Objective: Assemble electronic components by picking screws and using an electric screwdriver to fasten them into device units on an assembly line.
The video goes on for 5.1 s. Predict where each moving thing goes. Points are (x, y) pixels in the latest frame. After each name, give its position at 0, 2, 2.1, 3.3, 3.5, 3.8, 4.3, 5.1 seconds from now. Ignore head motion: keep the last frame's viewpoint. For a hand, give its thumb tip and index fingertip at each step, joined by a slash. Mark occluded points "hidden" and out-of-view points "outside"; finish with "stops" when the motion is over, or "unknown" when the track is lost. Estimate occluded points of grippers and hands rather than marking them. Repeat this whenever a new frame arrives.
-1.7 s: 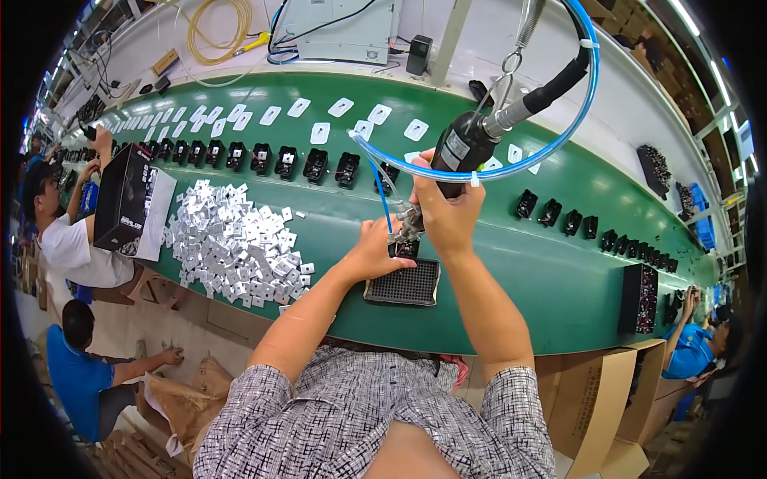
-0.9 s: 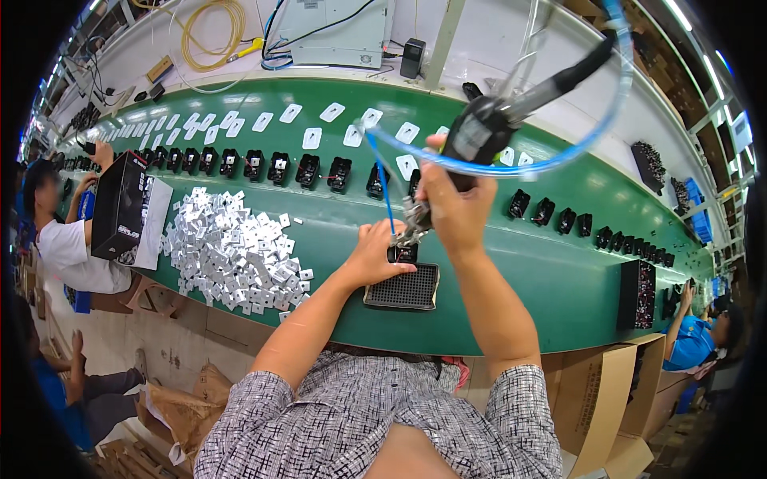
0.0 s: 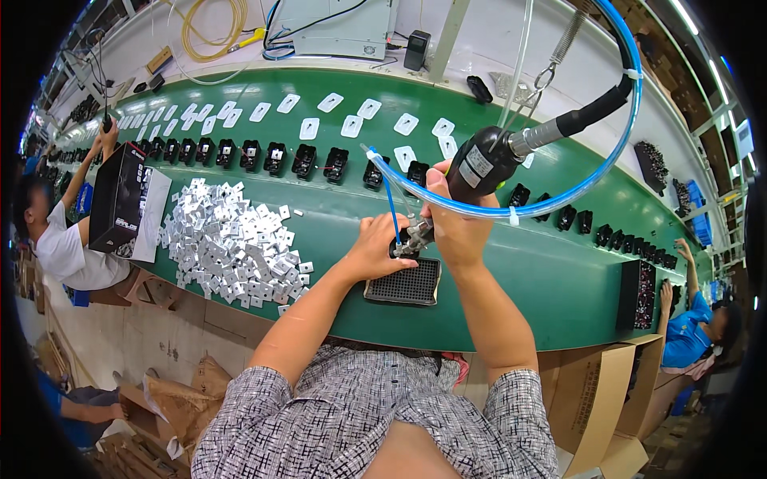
black electric screwdriver: (477, 170) (520, 151) (511, 143) (481, 149) (474, 165) (471, 168) (473, 166) (485, 138)
right hand: (430, 181)/(436, 172) (468, 172)/(475, 159) (461, 166)/(467, 153) (423, 164)/(434, 154) (423, 176)/(433, 166) (423, 181)/(430, 172) (424, 177)/(432, 169) (429, 168)/(437, 152)

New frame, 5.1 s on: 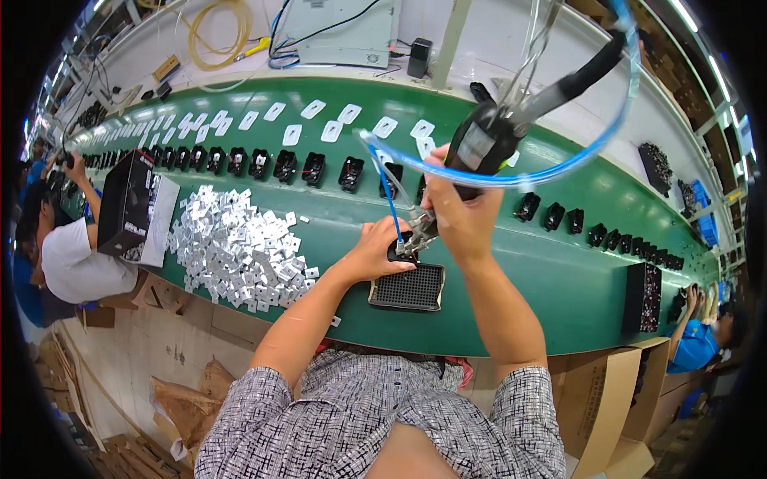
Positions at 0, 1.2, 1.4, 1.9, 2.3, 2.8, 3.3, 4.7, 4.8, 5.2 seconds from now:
black electric screwdriver: (476, 146) (530, 227) (545, 216) (459, 156) (454, 164) (492, 142) hidden (541, 242) (549, 236) (501, 147)
black plastic device housing: (403, 250) (589, 230) stops
black plastic device housing: hidden (524, 206) (472, 224) (408, 253) (408, 253) (406, 254) hidden (566, 217) stops
black plastic device housing: hidden hidden hidden (488, 194) (488, 194) hidden hidden (542, 210) (540, 218) (425, 250)
left hand: (409, 267)/(411, 232) (501, 221)/(514, 193) (459, 243)/(467, 211) (418, 273)/(415, 230) stops
right hand: (425, 176)/(432, 161) (493, 251)/(507, 231) (497, 234)/(507, 213) (417, 181)/(425, 162) (412, 187)/(418, 172) (433, 165)/(440, 150) unknown

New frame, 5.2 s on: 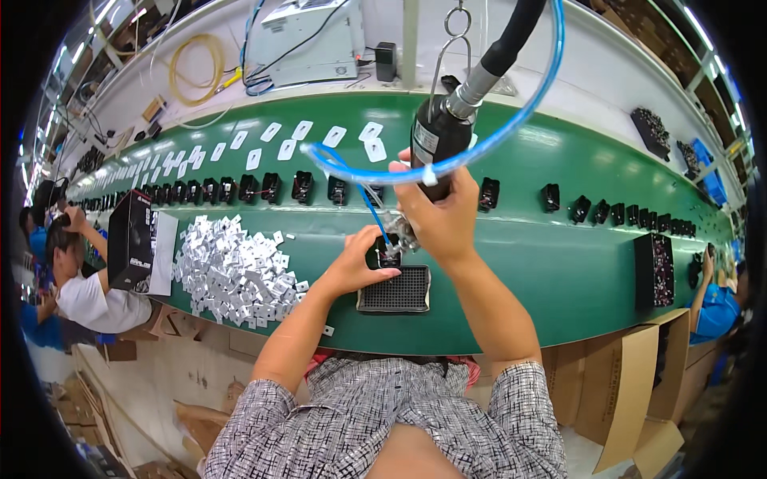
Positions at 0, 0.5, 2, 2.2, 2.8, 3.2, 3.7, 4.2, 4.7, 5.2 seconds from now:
black electric screwdriver: (439, 141) (386, 165) (384, 178) (399, 154) (475, 220) (486, 168) (166, 183) stops
black plastic device housing: (387, 254) (376, 259) (372, 258) (376, 256) (510, 198) (533, 202) hidden hidden hidden hidden
small silver metal plate: (328, 331) (328, 331) (328, 331) (328, 331) (328, 331) (328, 331) (328, 331) (327, 321) (288, 315) (199, 195)
left hand: (395, 274)/(392, 230) (397, 278)/(390, 237) (395, 278)/(387, 240) (393, 277)/(389, 240) (502, 213)/(511, 179) (416, 298)/(428, 277) (342, 466)/(355, 446) (269, 450)/(273, 441) (246, 313)/(240, 304) (261, 305)/(256, 296)
right hand: (395, 182)/(402, 163) (362, 197)/(372, 176) (372, 199)/(377, 187) (376, 184)/(382, 167) (433, 251)/(447, 223) (453, 200)/(465, 161) (339, 328)/(332, 318) (349, 329)/(344, 319) (335, 311)/(326, 304) (242, 185)/(246, 183)

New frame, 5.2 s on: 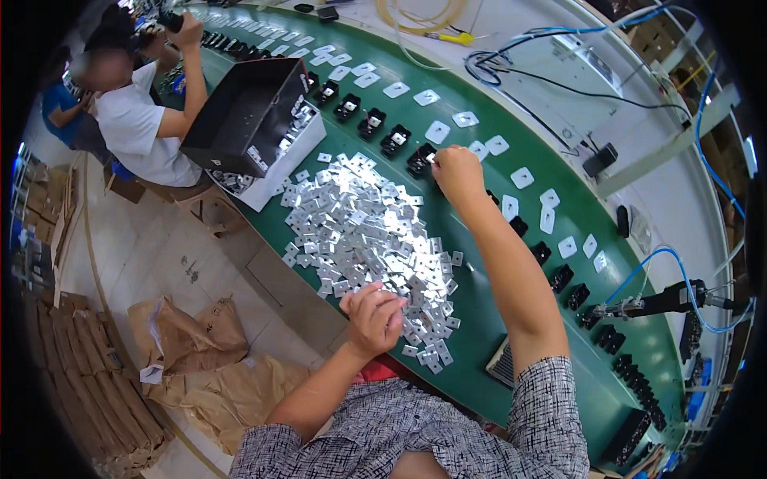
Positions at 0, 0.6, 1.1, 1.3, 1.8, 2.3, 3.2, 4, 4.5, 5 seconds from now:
small silver metal plate: (431, 158) (404, 143) stops
small silver metal plate: hidden hidden (431, 209) (431, 213) (439, 168) (430, 158) stops
small silver metal plate: hidden hidden hidden hidden hidden hidden (385, 185) (438, 223) (461, 183) (459, 181)
right hand: (440, 168)/(445, 168) (425, 185)/(421, 183) (440, 216)/(438, 206) (441, 223)/(442, 216) (452, 180)/(453, 181) (436, 161)/(438, 158) (390, 196)/(385, 184) (445, 239)/(445, 230) (467, 192)/(472, 194) (453, 232)/(448, 226)

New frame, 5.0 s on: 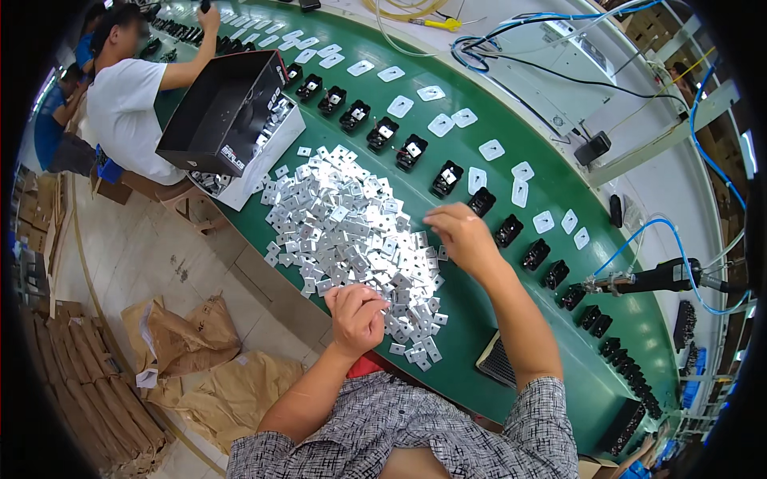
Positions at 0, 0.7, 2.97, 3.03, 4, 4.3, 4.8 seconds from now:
small silver metal plate: hidden (483, 201) (471, 188) stops
small silver metal plate: hidden hidden (437, 266) (441, 267) (525, 251) (518, 235) (520, 232)
right hand: (445, 227)/(440, 220) (487, 213)/(488, 212) (440, 275)/(436, 266) (447, 278)/(444, 268) (521, 262)/(524, 260) (519, 239)/(522, 242) (448, 324)/(446, 317)

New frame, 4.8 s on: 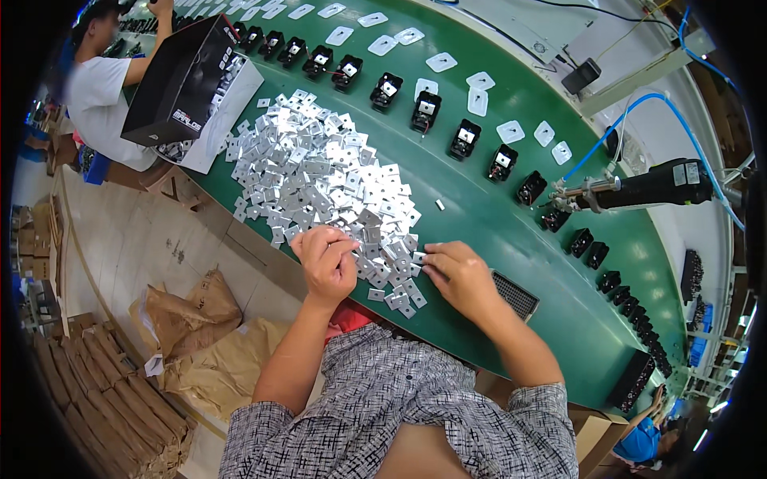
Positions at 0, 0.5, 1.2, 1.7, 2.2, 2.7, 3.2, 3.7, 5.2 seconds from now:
small silver metal plate: (419, 257) (511, 207) (528, 176) stops
small silver metal plate: hidden hidden hidden (411, 233) (466, 240) (512, 245) (551, 211) (544, 205) (544, 199)
right hand: (432, 265)/(429, 257) (509, 225)/(512, 220) (528, 184)/(528, 184) (416, 247)/(412, 229) (470, 249)/(469, 228) (508, 254)/(510, 247) (548, 224)/(551, 223) (542, 211)/(544, 209) (441, 312)/(440, 307)

